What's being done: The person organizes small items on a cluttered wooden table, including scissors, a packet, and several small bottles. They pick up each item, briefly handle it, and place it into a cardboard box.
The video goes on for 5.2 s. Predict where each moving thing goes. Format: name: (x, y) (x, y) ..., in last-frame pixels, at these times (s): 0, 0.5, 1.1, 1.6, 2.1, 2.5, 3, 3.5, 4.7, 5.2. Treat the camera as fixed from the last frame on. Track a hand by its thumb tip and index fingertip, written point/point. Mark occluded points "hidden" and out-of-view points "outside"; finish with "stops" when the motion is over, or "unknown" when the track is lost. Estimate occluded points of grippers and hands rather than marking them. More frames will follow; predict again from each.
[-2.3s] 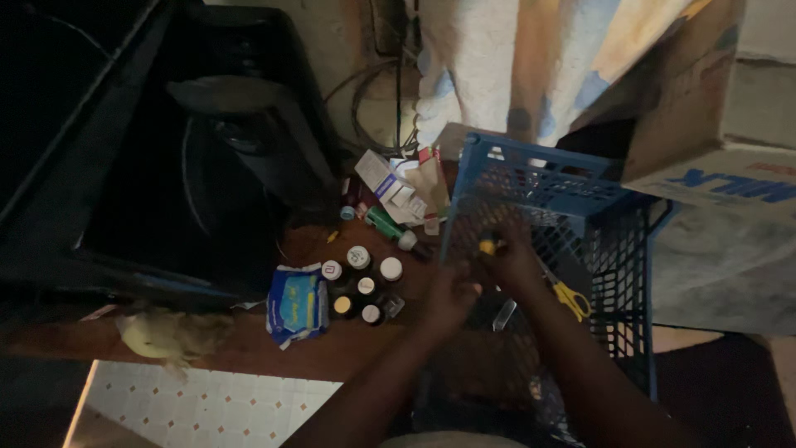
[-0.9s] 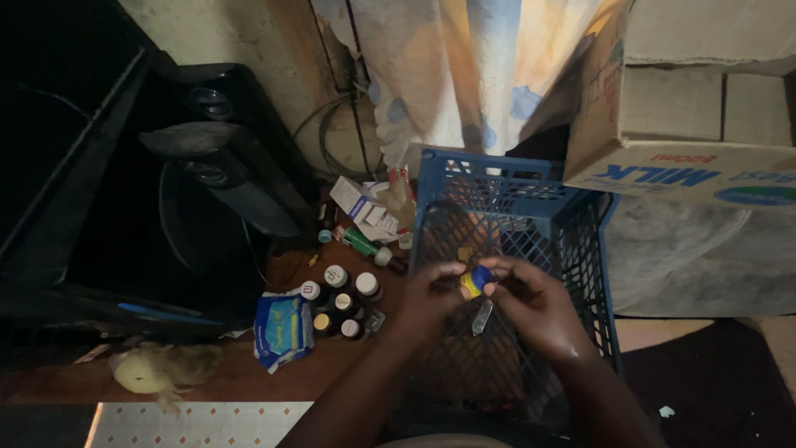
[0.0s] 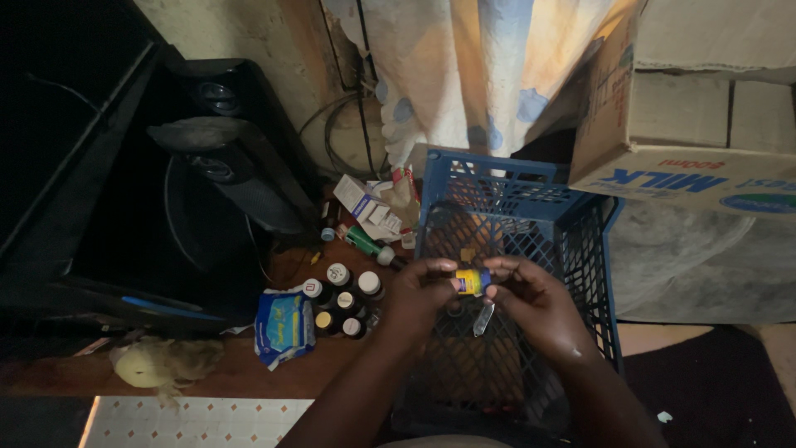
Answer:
small yellow bottle with blue cap: (471, 281) (477, 278) (474, 277) (474, 278) (472, 279) (466, 280) (467, 278) (469, 279) (463, 284) (415, 281)
left hand: (453, 283)/(454, 266) (458, 281)/(455, 269) (457, 279)/(453, 267) (459, 282)/(451, 265) (459, 287)/(452, 264) (452, 285)/(445, 263) (454, 282)/(451, 265) (456, 283)/(452, 265) (452, 288)/(444, 277) (430, 288)/(414, 281)
right hand: (490, 293)/(486, 267) (493, 297)/(490, 269) (492, 294)/(489, 264) (490, 293)/(488, 266) (492, 294)/(487, 268) (488, 299)/(486, 269) (485, 294)/(478, 268) (489, 288)/(482, 265) (470, 301)/(470, 271) (428, 297)/(425, 267)

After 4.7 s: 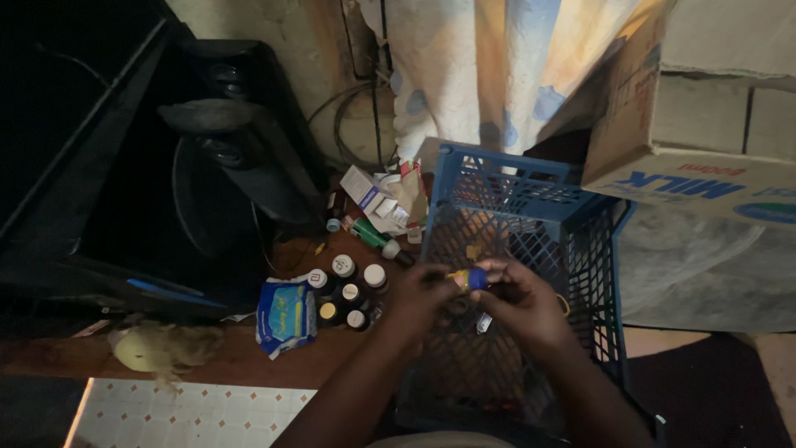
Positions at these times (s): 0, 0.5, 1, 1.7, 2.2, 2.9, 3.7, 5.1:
small yellow bottle with blue cap: (469, 280) (422, 275) (352, 271) hidden hidden hidden hidden hidden
yellow-handled scissors: (562, 304) (562, 304) (562, 304) (562, 304) (562, 304) (562, 304) (532, 296) (492, 303)
left hand: (458, 284)/(449, 272) (436, 283)/(420, 275) (366, 275)/(362, 271) (343, 268)/(334, 260) (350, 277)/(348, 268) (354, 275)/(345, 262) (462, 298)/(457, 286) (443, 280)/(449, 283)
right hand: (477, 297)/(477, 267) (434, 292)/(433, 261) (355, 278)/(355, 258) (364, 251)/(373, 248) (365, 262)/(373, 255) (409, 241)/(421, 225) (535, 308)/(539, 289) (518, 327)/(524, 302)

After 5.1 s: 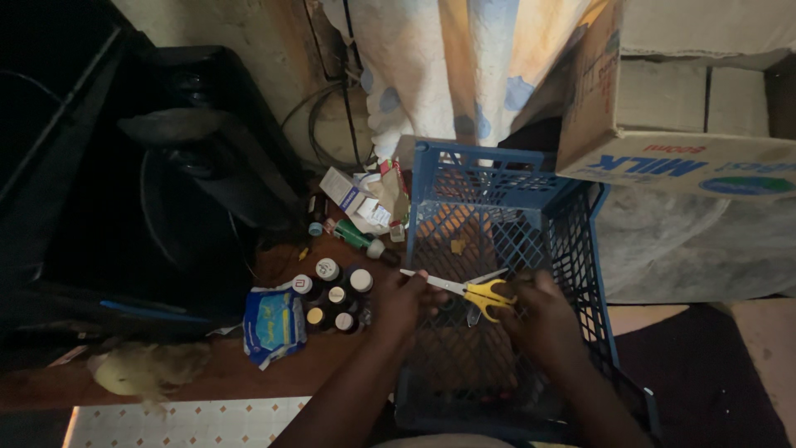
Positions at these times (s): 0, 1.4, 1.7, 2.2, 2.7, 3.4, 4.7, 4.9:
yellow-handled scissors: (470, 291) (482, 286) (483, 286) (461, 295) (448, 286) (446, 287) (380, 353) (380, 353)
left hand: (422, 272)/(428, 275) (448, 265)/(443, 256) (444, 263)/(443, 257) (439, 266)/(443, 265) (420, 266)/(425, 262) (402, 271)/(410, 268) (334, 383)/(329, 381) (347, 377)/(338, 381)
right hand: (496, 312)/(501, 287) (484, 311)/(485, 300) (487, 312)/(489, 306) (474, 319)/(481, 307) (475, 317)/(475, 292) (484, 301)/(482, 291) (420, 325)/(420, 303) (425, 327)/(427, 309)

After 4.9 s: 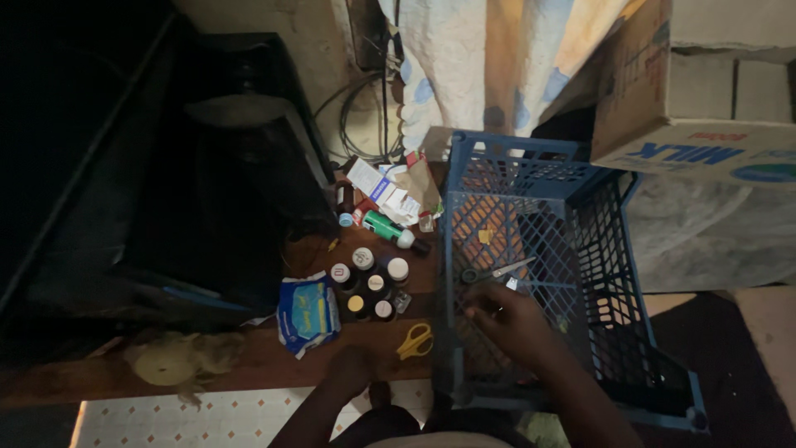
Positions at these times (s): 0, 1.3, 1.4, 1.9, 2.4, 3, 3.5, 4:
grey-blue-handled scissors: (491, 274) (484, 295) (488, 290) (539, 253) (518, 267) (502, 274) (500, 279) (513, 261)
left hand: (374, 368)/(364, 371) (465, 301)/(450, 295) (469, 295)/(461, 292) (498, 292)/(491, 279) (475, 284)/(475, 281) (473, 249)/(473, 253) (477, 240)/(475, 250) (498, 237)/(497, 232)
right hand: (470, 314)/(470, 297) (491, 284)/(493, 281) (492, 281)/(493, 277) (536, 259)/(535, 255) (578, 258)/(574, 239) (543, 297)/(531, 283) (529, 298)/(523, 300) (550, 271)/(532, 280)

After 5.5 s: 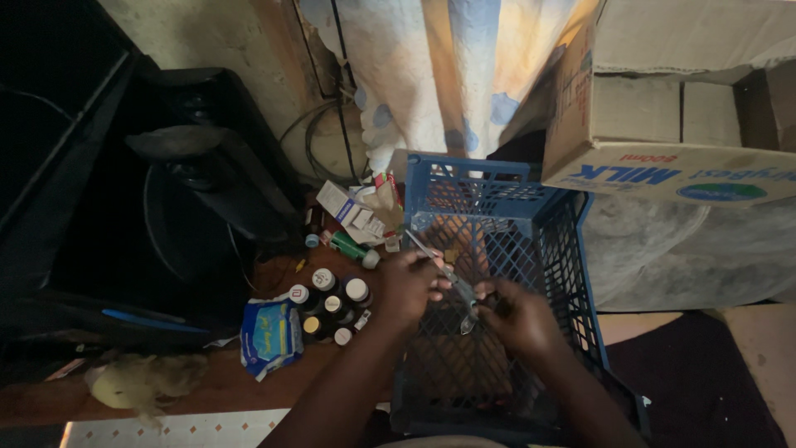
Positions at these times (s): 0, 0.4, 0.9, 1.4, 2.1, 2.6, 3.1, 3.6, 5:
grey-blue-handled scissors: (451, 276) (454, 285) (453, 282) (457, 282) (453, 283) (458, 286) (462, 283) (465, 278) (501, 281)
left hand: (439, 260)/(441, 256) (444, 266)/(447, 262) (446, 270)/(447, 265) (447, 264)/(448, 265) (439, 265)/(442, 266) (441, 271)/(443, 267) (434, 276)/(438, 269) (430, 274)/(434, 269) (425, 284)/(427, 280)
right hand: (480, 313)/(482, 288) (472, 322)/(472, 290) (470, 326)/(472, 295) (474, 323)/(476, 292) (475, 318)/(475, 285) (481, 317)/(480, 282) (493, 302)/(495, 276) (505, 291)/(506, 267) (545, 274)/(537, 272)

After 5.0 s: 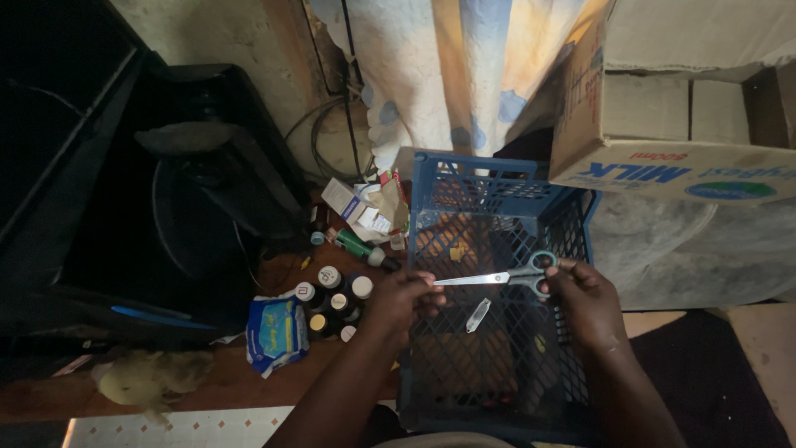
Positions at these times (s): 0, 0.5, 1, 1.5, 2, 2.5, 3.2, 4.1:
grey-blue-handled scissors: (505, 277) (505, 278) (502, 278) (499, 278) (498, 283) (490, 289) (478, 296) (478, 297)
left hand: (429, 281)/(431, 276) (428, 281)/(429, 279) (425, 281)/(427, 279) (425, 281)/(425, 280) (436, 288)/(437, 284) (443, 299)/(442, 296) (438, 306)/(438, 303) (443, 310)/(441, 304)
right hand: (549, 271)/(541, 269) (554, 265)/(540, 268) (551, 265)/(539, 267) (549, 265)/(536, 267) (540, 270)/(532, 265) (530, 271)/(523, 271) (520, 284)/(510, 278) (517, 276)/(507, 275)

